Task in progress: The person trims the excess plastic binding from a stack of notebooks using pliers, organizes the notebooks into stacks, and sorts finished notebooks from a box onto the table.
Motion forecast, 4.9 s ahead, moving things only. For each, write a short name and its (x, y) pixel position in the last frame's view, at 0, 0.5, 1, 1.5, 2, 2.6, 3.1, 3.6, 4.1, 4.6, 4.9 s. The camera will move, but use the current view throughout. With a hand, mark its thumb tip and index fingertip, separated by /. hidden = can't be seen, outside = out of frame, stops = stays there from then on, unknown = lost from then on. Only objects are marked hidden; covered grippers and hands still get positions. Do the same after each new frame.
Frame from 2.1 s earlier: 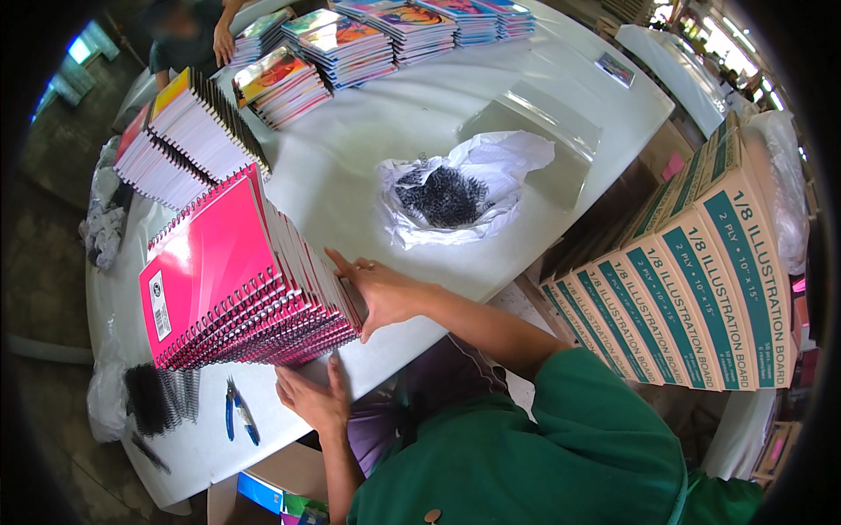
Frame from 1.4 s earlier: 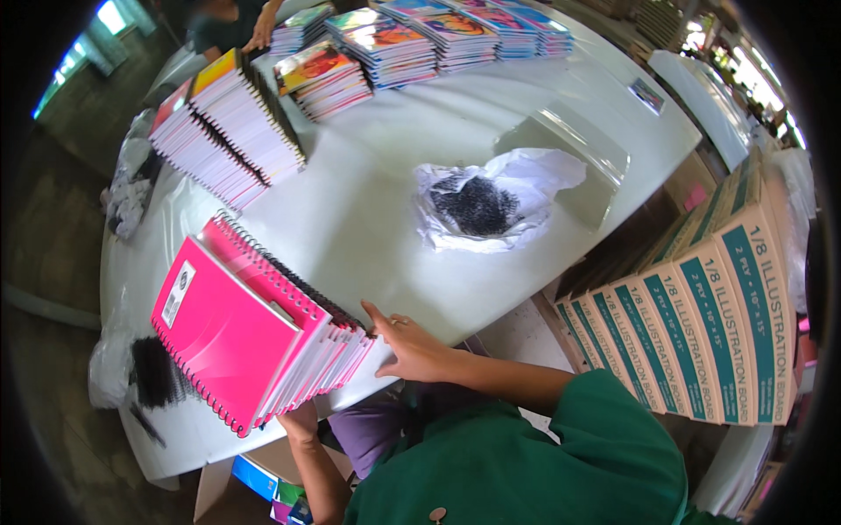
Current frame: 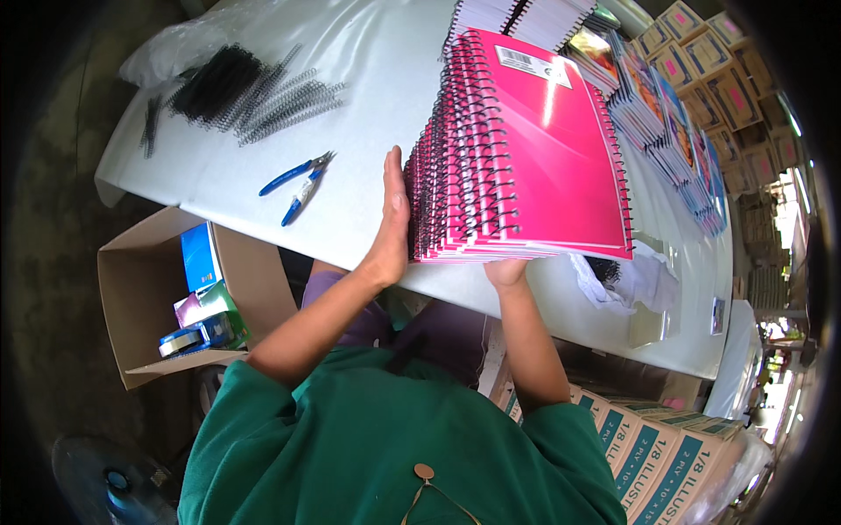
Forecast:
stack of pink spiral notebooks: (519, 157) (516, 155) (525, 155) (526, 156) (492, 152) (481, 148) (457, 167) (402, 95) (378, 24) (386, 8) (390, 4)
left hand: (381, 192)/(391, 164) (342, 154)/(366, 98) (372, 149)/(407, 23) (404, 116)/(418, 15) (324, 142)/(344, 96) (357, 186)/(383, 176) (392, 278)/(392, 230) (391, 214)/(372, 180) (382, 126)/(364, 100) (390, 95)/(364, 76) (389, 87)/(364, 67)
right hand: (533, 230)/(502, 190) (572, 225)/(527, 169) (677, 260)/(644, 119) (703, 202)/(598, 49) (621, 198)/(577, 128) (517, 211)/(483, 175) (440, 273)/(447, 224) (414, 215)/(433, 168) (390, 127)/(422, 87) (412, 104)/(437, 58) (412, 93)/(433, 61)

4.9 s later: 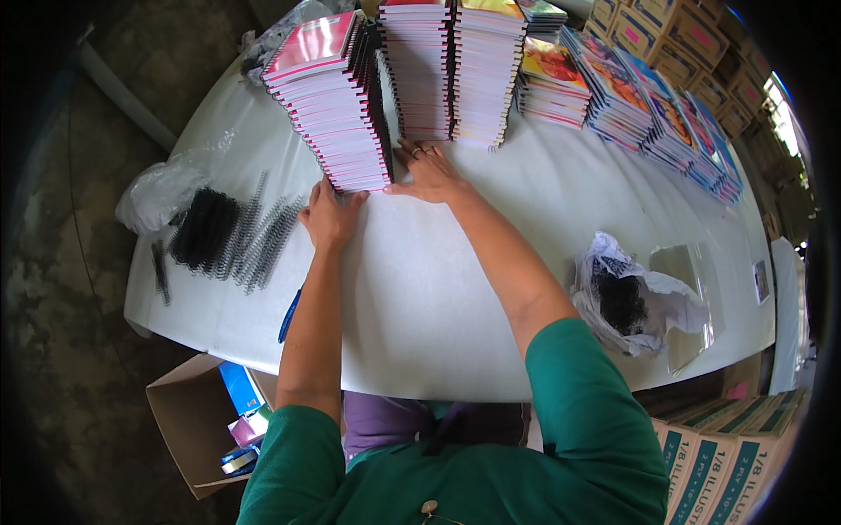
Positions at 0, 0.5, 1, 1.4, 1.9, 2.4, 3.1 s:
right hand: (388, 191)/(399, 147) (482, 155)/(503, 148) (485, 182)/(489, 177) (616, 281)/(624, 274) (632, 264)/(630, 246) (636, 262)/(630, 245) (595, 294)/(604, 268)

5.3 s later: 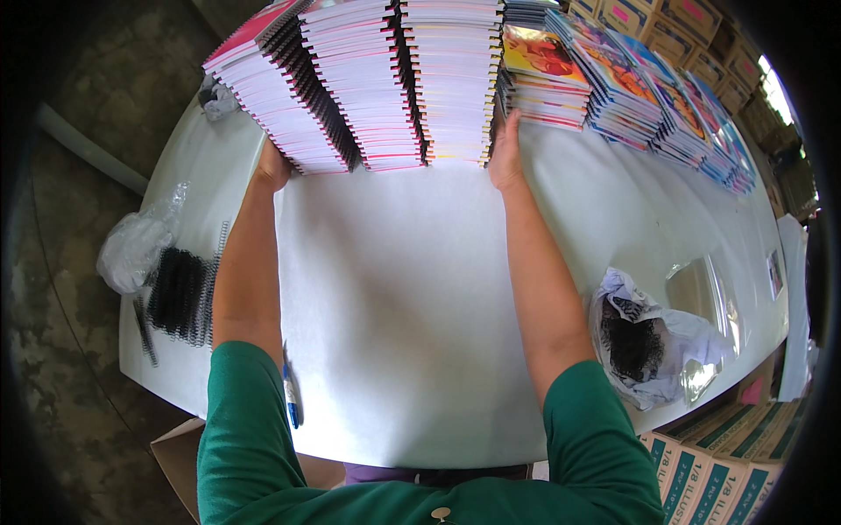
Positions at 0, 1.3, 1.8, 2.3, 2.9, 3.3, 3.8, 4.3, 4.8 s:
stack of pink spiral notebooks: (282, 89) (300, 91) (296, 98) (279, 104) (279, 104) (279, 104) (284, 102) (285, 98) (291, 100)
left hand: (273, 118)/(297, 116) (276, 136)/(308, 127) (253, 24)/(241, 34) (188, 107)/(168, 94) (225, 206)/(215, 211) (258, 150)/(249, 171) (315, 157)/(290, 165) (334, 180)/(303, 160) (331, 187)/(303, 162)
right hand: (522, 108)/(484, 93) (509, 126)/(493, 111) (476, 153)/(508, 125) (457, 164)/(505, 133) (447, 201)/(510, 164) (443, 208)/(510, 168) (439, 206)/(504, 166) (446, 206)/(498, 175) (446, 204)/(500, 173)

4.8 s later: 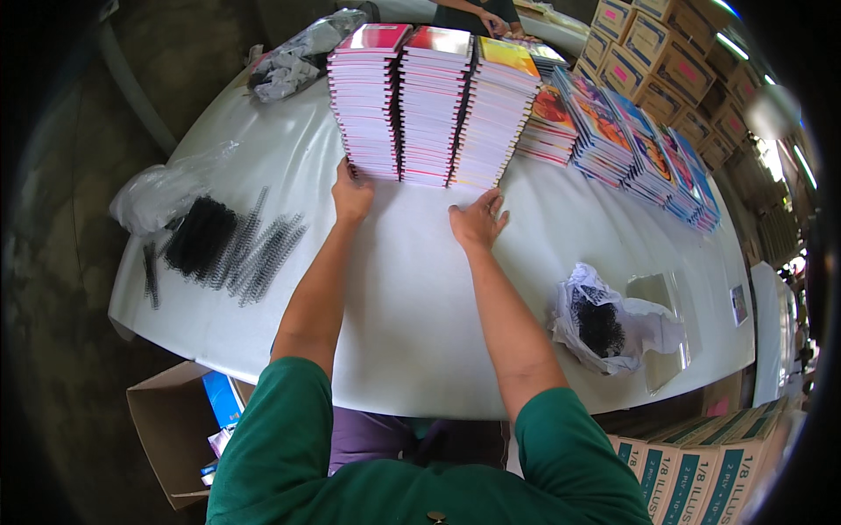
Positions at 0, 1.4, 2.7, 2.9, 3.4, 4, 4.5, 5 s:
stack of pink spiral notebooks: (367, 101) (362, 121) stops
left hand: (366, 180)/(347, 155) (209, 391)/(205, 390) (231, 387)/(243, 387) (230, 387)/(245, 388) (217, 394)/(234, 391) (230, 389)/(240, 386) (229, 384)/(244, 386) (214, 385)/(229, 383)
right hand: (456, 209)/(500, 192) (312, 388)/(302, 332) unknown

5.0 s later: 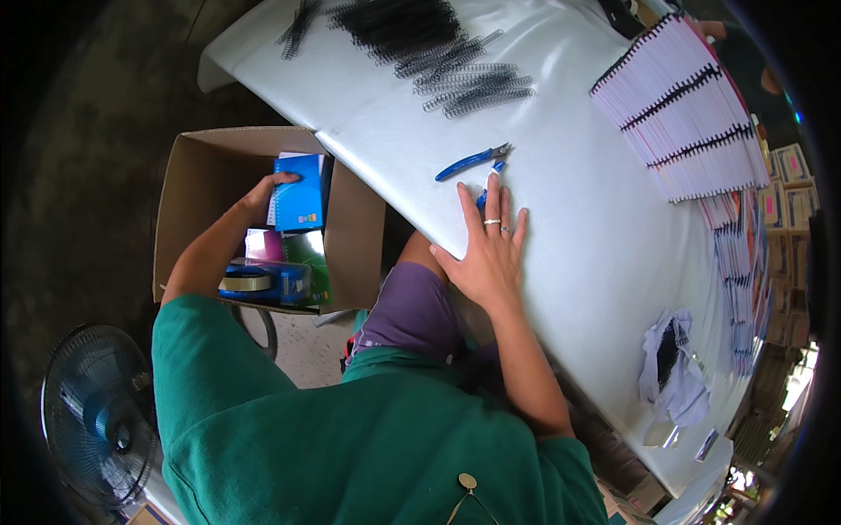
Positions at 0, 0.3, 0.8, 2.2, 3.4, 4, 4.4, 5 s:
bundle of small blue notebooks: (301, 192) (260, 178) (398, 266) (642, 219) stops
left hand: (296, 175)/(308, 182) (231, 159)/(260, 162) (362, 234)/(389, 223) (346, 272)/(350, 246) (332, 285)/(304, 257) (338, 214)/(333, 217) (334, 223)/(330, 220) (329, 223)/(323, 214)
right hand: (442, 246)/(467, 184) (440, 246)/(474, 183) (454, 288)/(471, 221) (675, 223)/(659, 216) (494, 232)/(542, 179) (432, 227)/(458, 159) (430, 226)/(455, 163) (428, 224)/(451, 162)

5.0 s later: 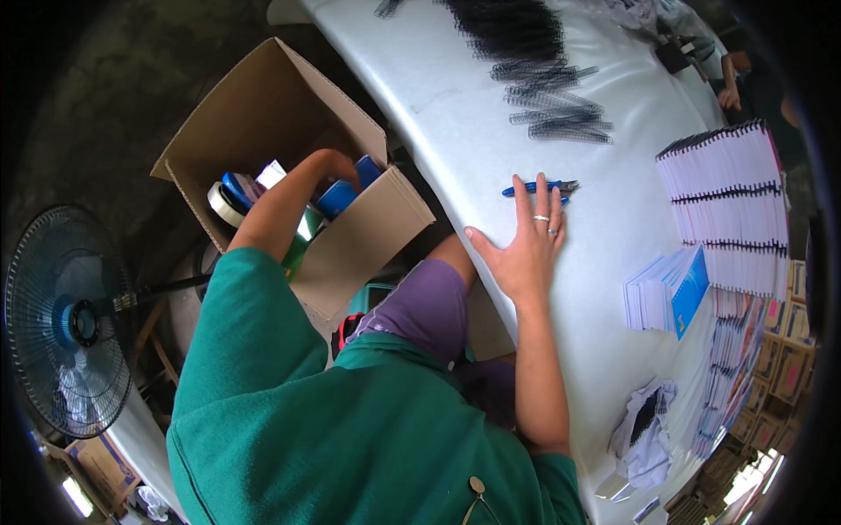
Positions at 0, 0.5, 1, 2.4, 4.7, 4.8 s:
bundle of small blue notebooks: (668, 291) (668, 291) (668, 291) (667, 293) (682, 303) (682, 303)
bundle of small blue notebooks: (350, 185) (349, 183) (299, 144) (653, 254) stops
bundle of small blue notebooks: hidden hidden (348, 184) hidden (296, 127) (302, 110)
left hand: (361, 193)/(355, 181) (359, 192)/(354, 182) (328, 133)/(321, 126) (672, 163)/(639, 116) (305, 123)/(298, 115) (280, 100)/(304, 73)
right hand: (475, 231)/(519, 178) (474, 229)/(519, 177) (475, 228)/(522, 179) (634, 316)/(665, 321) (606, 274)/(637, 258) (602, 272)/(624, 253)

